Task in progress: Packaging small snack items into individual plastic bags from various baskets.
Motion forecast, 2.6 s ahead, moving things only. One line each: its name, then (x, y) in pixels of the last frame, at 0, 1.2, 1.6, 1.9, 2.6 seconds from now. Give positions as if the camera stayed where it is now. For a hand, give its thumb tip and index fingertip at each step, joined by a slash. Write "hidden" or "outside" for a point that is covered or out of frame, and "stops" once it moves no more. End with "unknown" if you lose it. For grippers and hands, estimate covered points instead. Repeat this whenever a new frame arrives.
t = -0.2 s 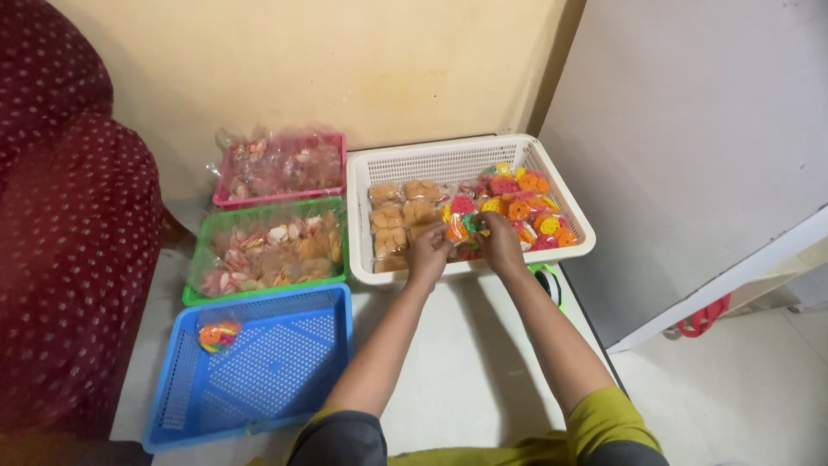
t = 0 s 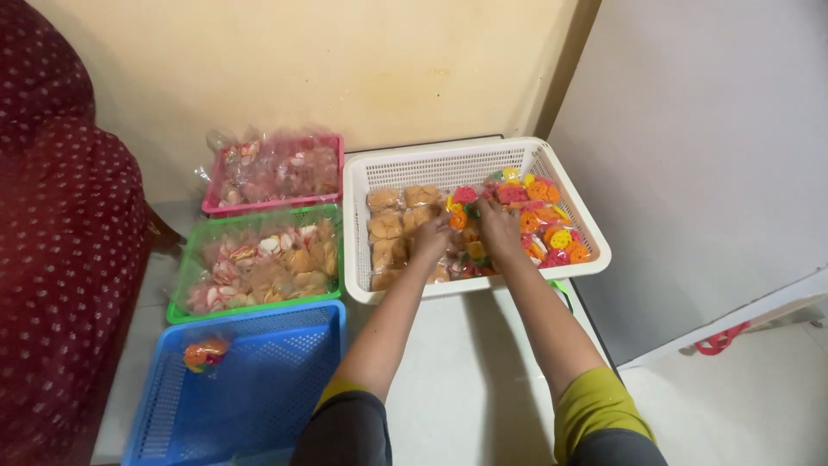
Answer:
sealed bag of colorful wheel crackers: (463, 211) (439, 238) stops
open bag of colorful wheel crackers: (204, 353) (204, 353) (204, 353) (204, 353) (229, 351)
left hand: (451, 234)/(449, 214) (390, 279)/(399, 269) (301, 334)/(310, 323) (221, 362)/(224, 349) (206, 365)/(220, 356)
right hand: (478, 221)/(474, 209) (429, 290)/(427, 278) (353, 353)/(352, 341) (292, 382)/(291, 372) (266, 391)/(260, 379)

